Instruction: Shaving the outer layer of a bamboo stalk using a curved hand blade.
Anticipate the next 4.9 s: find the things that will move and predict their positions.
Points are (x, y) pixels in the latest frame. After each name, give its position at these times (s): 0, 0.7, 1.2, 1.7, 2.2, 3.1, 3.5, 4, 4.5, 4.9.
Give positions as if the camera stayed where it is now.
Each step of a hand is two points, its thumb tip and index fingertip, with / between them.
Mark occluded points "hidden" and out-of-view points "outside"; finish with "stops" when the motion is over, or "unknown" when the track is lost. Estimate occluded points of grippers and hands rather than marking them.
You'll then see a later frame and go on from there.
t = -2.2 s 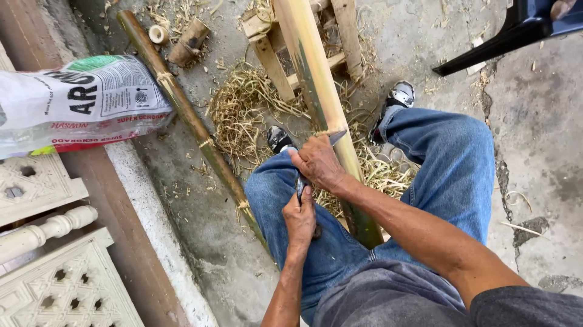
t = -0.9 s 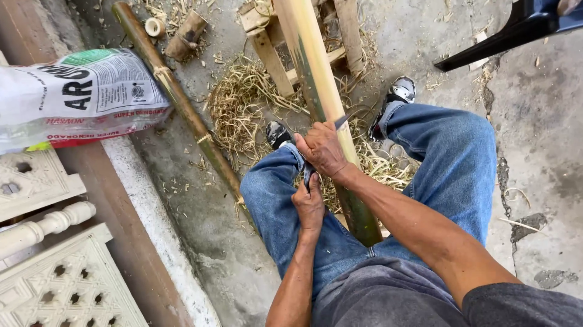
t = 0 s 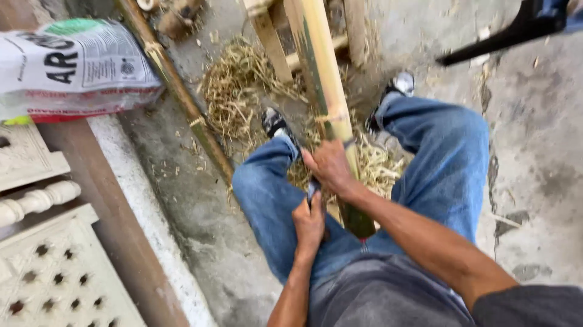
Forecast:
curved hand blade: (319, 169) (328, 168) (325, 136) (329, 168) (327, 151) (318, 174) (270, 126) (272, 105) (325, 125) (327, 112)
left hand: (317, 195)/(320, 207) (326, 193)/(324, 202) (327, 160)/(327, 166) (325, 194)/(325, 206) (326, 174)/(325, 178) (316, 190)/(317, 205) (273, 160)/(284, 174) (275, 140)/(285, 150) (312, 143)/(304, 156) (318, 125)/(305, 134)
right hand: (302, 156)/(319, 168) (312, 150)/(322, 157) (310, 117)/(322, 128) (315, 151)/(325, 160) (312, 138)/(322, 146) (306, 155)/(316, 163) (339, 150)/(351, 127) (328, 151)/(349, 132) (363, 111)/(367, 98) (348, 115)/(356, 111)

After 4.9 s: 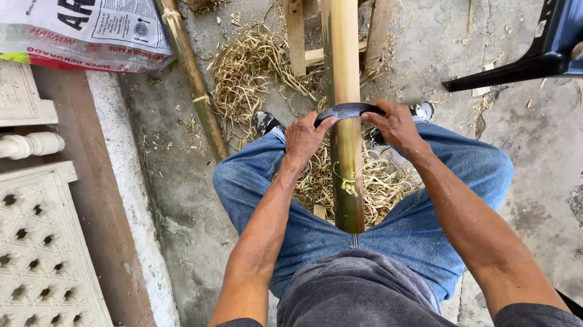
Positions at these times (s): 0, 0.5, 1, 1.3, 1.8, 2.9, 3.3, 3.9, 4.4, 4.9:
curved hand blade: (344, 110) (345, 119) (349, 111) (344, 160) (346, 133) (347, 138) (349, 116) (348, 110) (347, 125) (346, 164)
left hand: (335, 119)/(318, 127) (337, 131)/(322, 138) (339, 123)/(323, 132) (339, 158)/(321, 164) (341, 142)/(324, 147) (340, 146)/(324, 153) (338, 125)/(323, 133) (338, 118)/(323, 122) (339, 135)/(324, 143) (338, 167)/(325, 171)
right hand: (364, 116)/(371, 115) (366, 126)/(375, 127) (368, 119)/(375, 118) (370, 161)/(371, 164) (367, 143)/(376, 145) (371, 150)/(374, 151) (367, 123)/(377, 126) (369, 116)/(380, 118) (374, 134)/(380, 139) (375, 164)/(377, 168)

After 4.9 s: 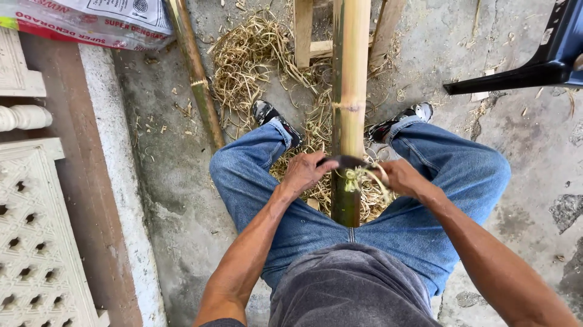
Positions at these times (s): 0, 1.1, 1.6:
curved hand blade: (344, 161) (349, 127) (263, 112)
left hand: (338, 163)/(323, 167) (335, 135)/(321, 144) (254, 144)/(258, 152)
right hand: (373, 163)/(374, 167) (376, 132)/(380, 133) (353, 198)/(360, 164)

